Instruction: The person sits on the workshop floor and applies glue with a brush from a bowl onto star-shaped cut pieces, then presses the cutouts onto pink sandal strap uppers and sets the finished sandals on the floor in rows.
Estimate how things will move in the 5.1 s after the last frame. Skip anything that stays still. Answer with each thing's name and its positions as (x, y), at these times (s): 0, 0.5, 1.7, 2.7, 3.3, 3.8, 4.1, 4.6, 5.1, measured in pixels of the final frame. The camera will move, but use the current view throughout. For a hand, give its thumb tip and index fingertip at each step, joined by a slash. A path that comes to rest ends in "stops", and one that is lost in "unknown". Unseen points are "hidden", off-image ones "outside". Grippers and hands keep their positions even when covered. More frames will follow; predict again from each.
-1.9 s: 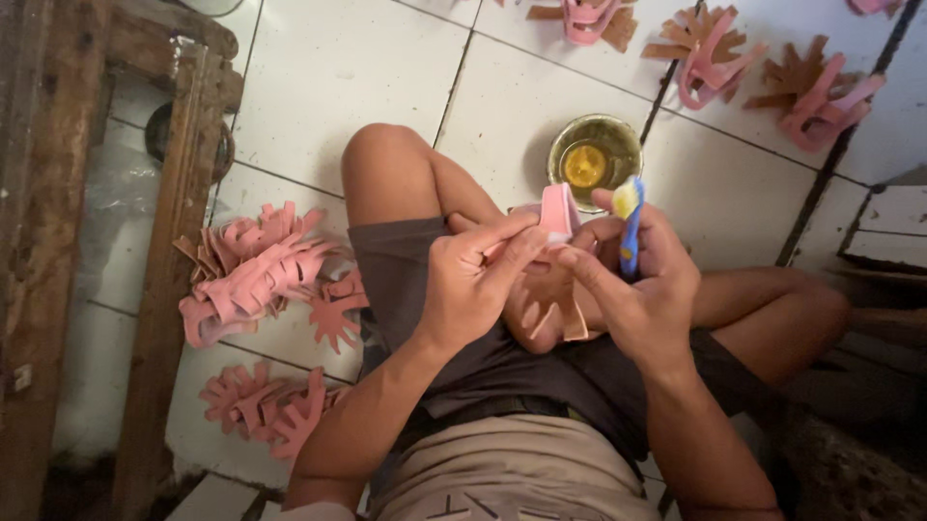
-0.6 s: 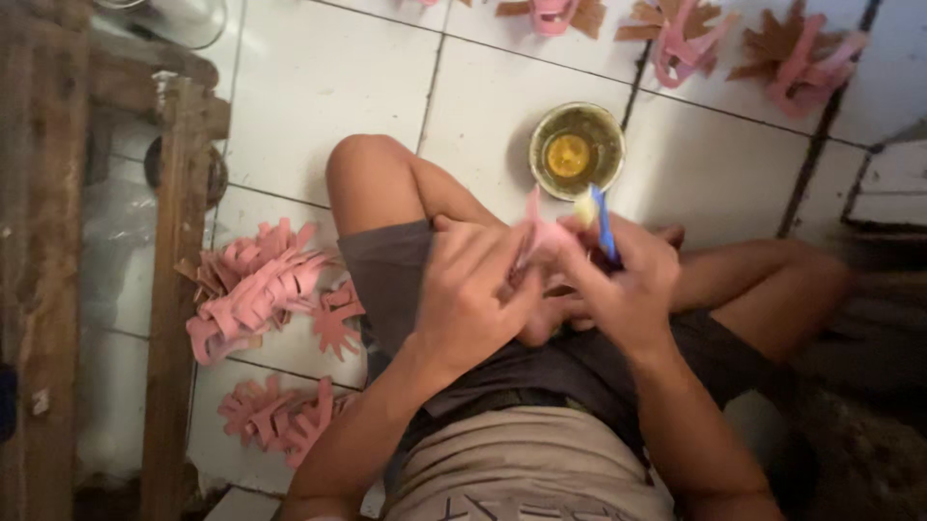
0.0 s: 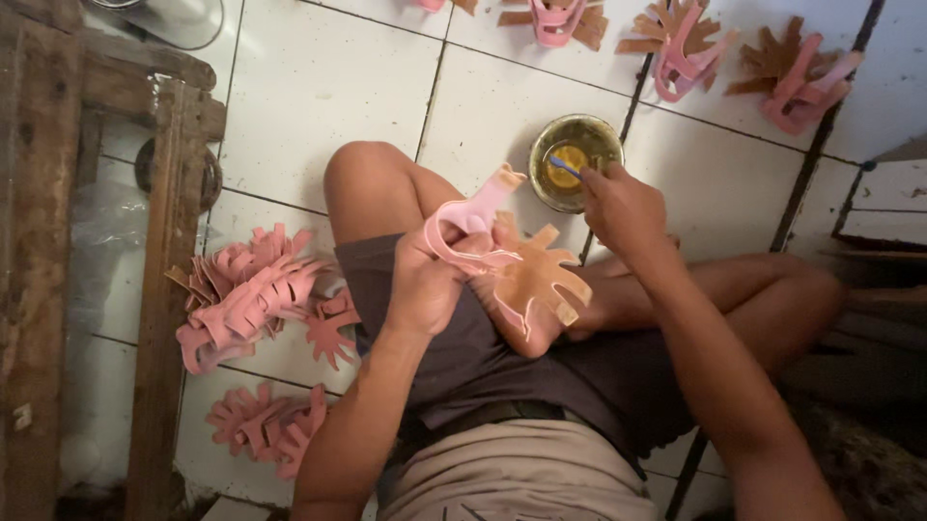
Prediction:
pink sandal upper with tan star-shaped straps: (504, 260) (498, 266) (542, 310) (541, 311) (546, 315) (546, 321) (546, 318) (537, 302) (534, 307)
blue toothbrush: (574, 171) (741, 194) (628, 204) (634, 253) (628, 246) (634, 261) (642, 259) (671, 254) (654, 256)
left hand: (479, 250)/(483, 226) (475, 237)/(489, 228) (546, 260)/(566, 232) (533, 293)/(565, 261) (534, 300)/(570, 263) (539, 305)/(574, 265) (542, 304)/(579, 263) (539, 315)/(564, 274) (537, 338)/(568, 278)
right hand: (589, 186)/(588, 177) (750, 219)/(750, 208) (669, 254)/(667, 223) (652, 271)/(654, 243) (653, 267)/(653, 241) (660, 270)/(655, 241) (656, 270)/(654, 242) (692, 275)/(684, 253) (664, 272)/(659, 245)

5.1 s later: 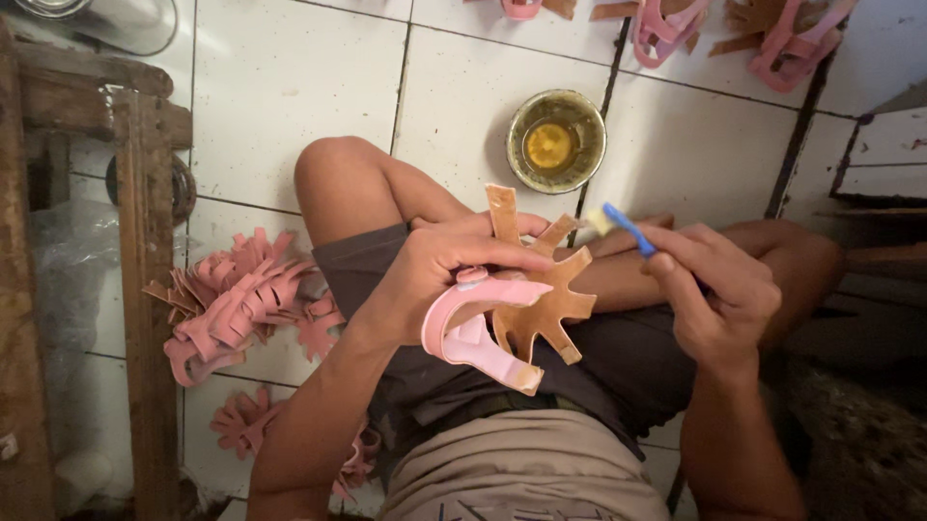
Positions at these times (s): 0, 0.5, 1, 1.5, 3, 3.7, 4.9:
pink sandal upper with tan star-shaped straps: (510, 300) (502, 288) (506, 293) (533, 285) (508, 298) (475, 271) (499, 283)
blue toothbrush: (636, 236) (679, 222) (629, 254) (664, 204) (614, 232) (559, 155) (632, 236)
left hand: (516, 331)/(543, 268) (513, 306)/(531, 258) (522, 311)/(542, 267) (539, 322)/(556, 274) (523, 297)/(539, 244) (497, 268)/(508, 250) (521, 286)/(544, 237)
right hand: (647, 251)/(640, 224) (696, 248)/(686, 223) (654, 263)/(644, 239) (619, 238)/(613, 236) (652, 252)/(642, 240) (574, 167)/(577, 164) (646, 264)/(637, 236)

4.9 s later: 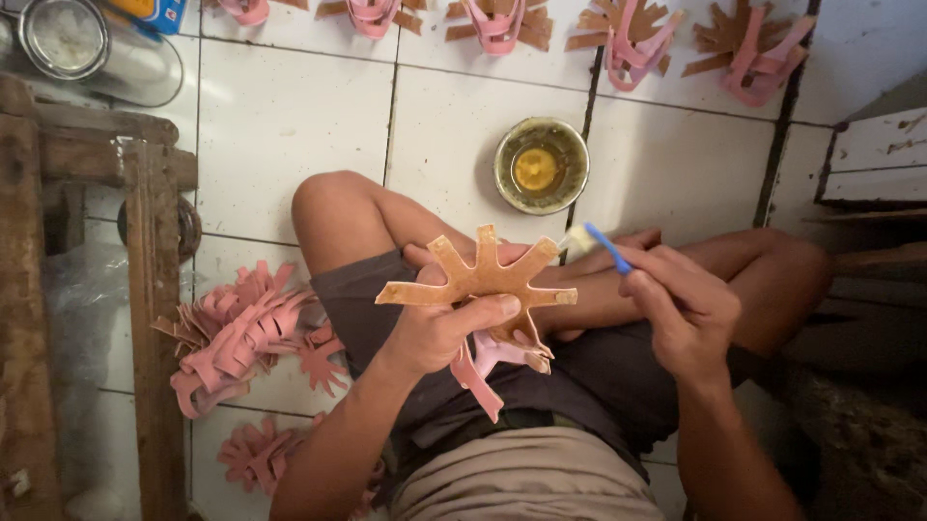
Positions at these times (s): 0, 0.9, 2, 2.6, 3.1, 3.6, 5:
pink sandal upper with tan star-shaped straps: (485, 304) (487, 276) (501, 261) (487, 247) (481, 249) (485, 247) (461, 245)
blue toothbrush: (611, 252) (590, 239) (612, 245) (618, 248) (608, 235) (608, 227) (599, 244)
left hand: (506, 306)/(526, 258) (507, 264)/(514, 225) (537, 261)/(541, 241) (516, 228)/(519, 211) (508, 235)/(514, 226) (510, 232)/(523, 200) (502, 235)/(478, 180)
right hand: (627, 278)/(615, 252) (617, 263)/(611, 241) (577, 256)/(577, 254) (593, 270)/(588, 245) (619, 258)/(611, 233) (628, 257)/(621, 235) (618, 272)/(611, 249)

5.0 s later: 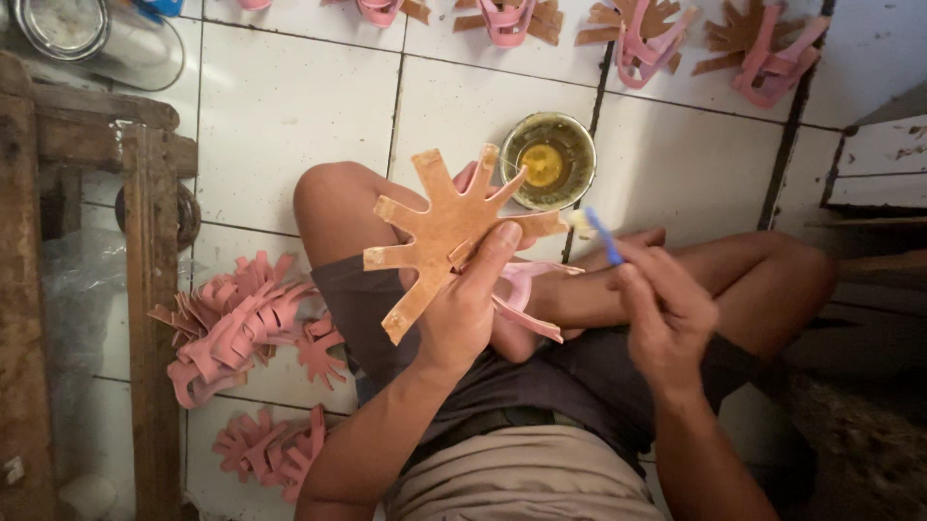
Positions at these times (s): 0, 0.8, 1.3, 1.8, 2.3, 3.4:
pink sandal upper with tan star-shaped straps: (466, 239) (477, 233) (480, 234) (478, 226) (524, 222) outside
blue toothbrush: (605, 242) (612, 252) (582, 239) (648, 202) (548, 298) outside
left hand: (509, 230)/(486, 173) (529, 249)/(536, 223) (516, 225)/(488, 164) (501, 223)/(497, 188) (517, 202)/(556, 209) (559, 275)/(577, 254)
right hand: (624, 271)/(618, 247) (573, 259)/(581, 250) (603, 261)/(599, 237) (643, 238)/(641, 217) (545, 290)/(556, 239) outside

